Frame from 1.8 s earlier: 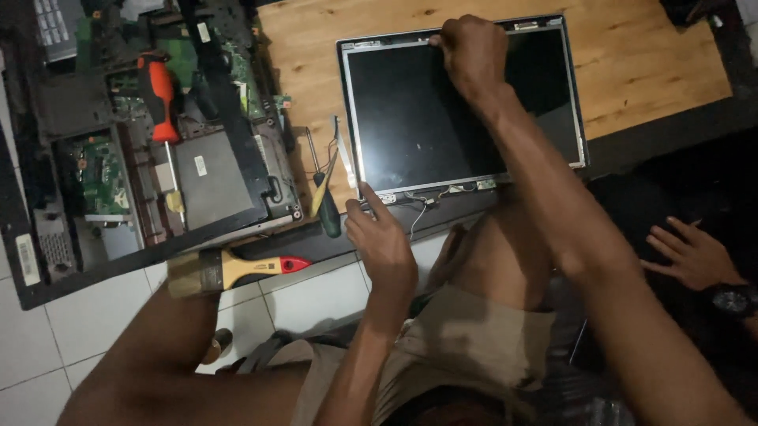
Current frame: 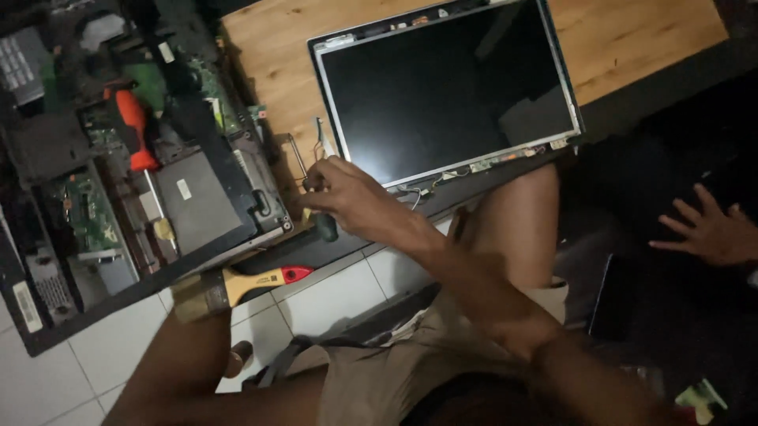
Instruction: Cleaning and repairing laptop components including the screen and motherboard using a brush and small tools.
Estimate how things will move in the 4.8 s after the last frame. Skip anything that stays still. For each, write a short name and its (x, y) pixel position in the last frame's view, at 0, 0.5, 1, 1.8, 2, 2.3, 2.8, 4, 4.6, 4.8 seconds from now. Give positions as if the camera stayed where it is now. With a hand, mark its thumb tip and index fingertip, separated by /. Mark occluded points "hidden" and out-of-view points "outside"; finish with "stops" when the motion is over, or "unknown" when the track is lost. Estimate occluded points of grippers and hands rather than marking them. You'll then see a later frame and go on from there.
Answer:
small yellow-handled screwdriver: (308, 208) (378, 159) (499, 142) (542, 162) (534, 164) (532, 160) (536, 152) (532, 152) (535, 170) (533, 172)
right hand: (310, 206)/(306, 205) (377, 166)/(376, 149) (499, 139)/(500, 133) (525, 155)/(532, 155) (511, 158)/(518, 159) (510, 152)/(515, 153) (519, 146)/(521, 148) (513, 147)/(514, 152) (521, 162)/(524, 167) (513, 164)/(517, 168)

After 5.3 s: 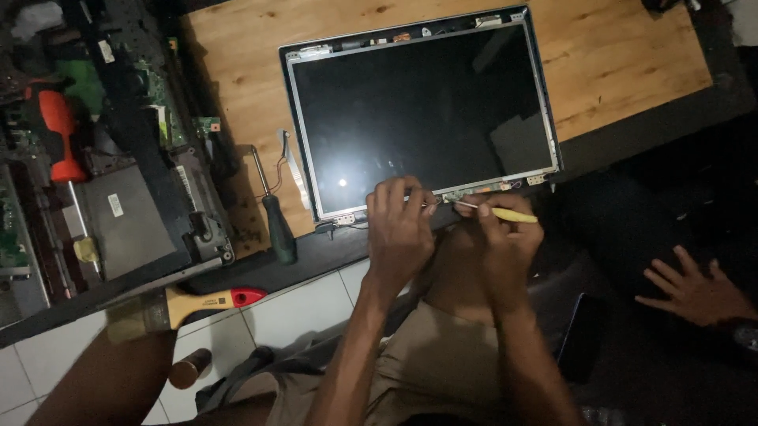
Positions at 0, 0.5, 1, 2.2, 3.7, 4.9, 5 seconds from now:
small yellow-handled screwdriver: (499, 212) (499, 217) (496, 220) (498, 197) (505, 183) (496, 188) (513, 184)
right hand: (479, 203)/(482, 209) (484, 207)/(487, 213) (476, 207)/(478, 213) (479, 186)/(481, 193) (493, 176)/(496, 179) (488, 183)/(490, 188) (503, 180)/(504, 185)

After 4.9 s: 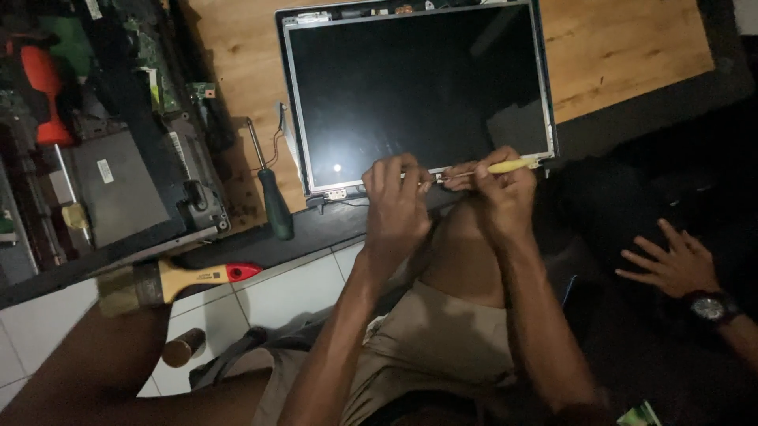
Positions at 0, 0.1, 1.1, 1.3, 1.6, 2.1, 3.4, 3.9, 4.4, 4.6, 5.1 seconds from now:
small yellow-handled screwdriver: (493, 168) (510, 164) (505, 195) (496, 194) (489, 193) (491, 192) (460, 237) (550, 200) (542, 193) (545, 191) (554, 182)
left hand: (426, 182)/(428, 183) (426, 183)/(428, 183) (431, 180)/(428, 178) (429, 174)/(428, 177) (427, 178)/(428, 181) (428, 180)/(428, 184) (336, 238)/(344, 226) (478, 190)/(481, 172) (476, 179)/(479, 159) stops
right hand: (484, 163)/(486, 168) (500, 160)/(501, 165) (489, 185)/(480, 189) (479, 184)/(472, 189) (471, 182)/(465, 188) (472, 182)/(464, 189) (450, 233)/(450, 254) (528, 184)/(531, 185) (519, 173)/(518, 173) (519, 169)/(516, 169) (517, 165)/(517, 176)

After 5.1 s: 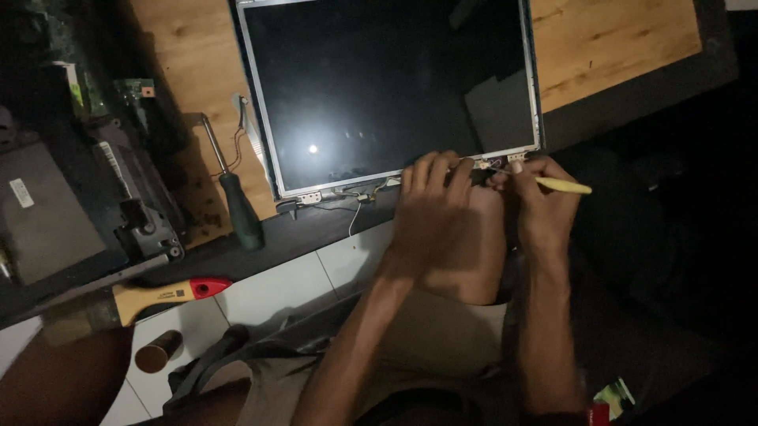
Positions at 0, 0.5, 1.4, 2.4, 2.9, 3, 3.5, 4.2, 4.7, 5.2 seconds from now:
small yellow-handled screwdriver: (550, 182) (543, 187) (532, 196) (534, 197) (529, 201) (527, 202) (529, 212) (525, 212) (526, 229) (424, 226)
left hand: (466, 183)/(470, 159) (462, 180)/(471, 160) (465, 179)/(475, 156) (466, 179)/(475, 157) (469, 185)/(472, 165) (468, 185)/(470, 169) (468, 187)/(469, 173) (470, 182)/(470, 170) (480, 197)/(482, 187) (431, 249)/(420, 233)
right hand: (510, 163)/(510, 174) (512, 166)/(511, 170) (502, 172)/(510, 171) (505, 171)/(510, 171) (500, 169)/(502, 172) (497, 172)/(500, 174) (508, 174)/(510, 181) (515, 172)/(514, 179) (495, 201)/(497, 204) (405, 271)/(413, 262)

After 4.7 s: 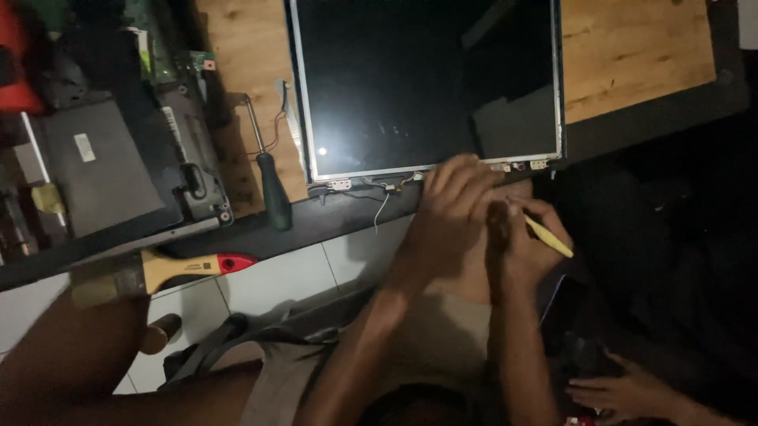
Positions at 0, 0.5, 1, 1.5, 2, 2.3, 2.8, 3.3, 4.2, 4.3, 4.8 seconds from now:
small yellow-handled screwdriver: (540, 230) (443, 217) (290, 256) (323, 236) (370, 255) (383, 262) (387, 266) (411, 241) (371, 260) (367, 257) (477, 227)
left hand: (501, 193)/(503, 183) (449, 239)/(439, 224) (296, 266)/(293, 255) (322, 257)/(323, 240) (359, 286)/(357, 265) (365, 291)/(368, 266) (373, 290)/(374, 271) (397, 270)/(396, 248) (359, 285)/(360, 267) (358, 281)/(359, 264) (420, 249)/(424, 240)
right hand: (513, 200)/(513, 204) (421, 260)/(428, 251) (418, 241)/(419, 278) (373, 252)/(370, 246) (497, 202)/(499, 184) (517, 188)/(517, 169) (538, 178)/(551, 162) (503, 209)/(504, 188) (519, 200)/(553, 164) (595, 183)/(607, 160) (472, 222)/(484, 215)

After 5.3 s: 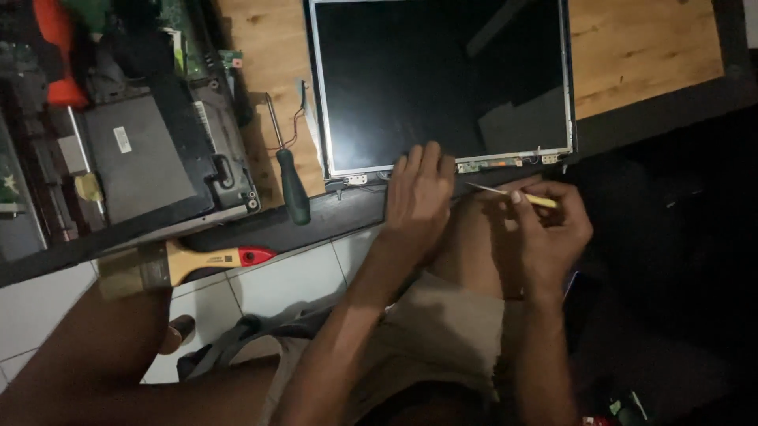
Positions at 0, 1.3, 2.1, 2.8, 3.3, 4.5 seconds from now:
small yellow-handled screwdriver: (519, 196) (500, 188) (523, 184) (517, 182) (515, 180) (495, 163)
right hand: (509, 193)/(527, 189) (497, 191)/(500, 186) (516, 180)/(523, 175) (514, 180)/(518, 176) (514, 179)/(514, 177) (518, 185)/(505, 161)

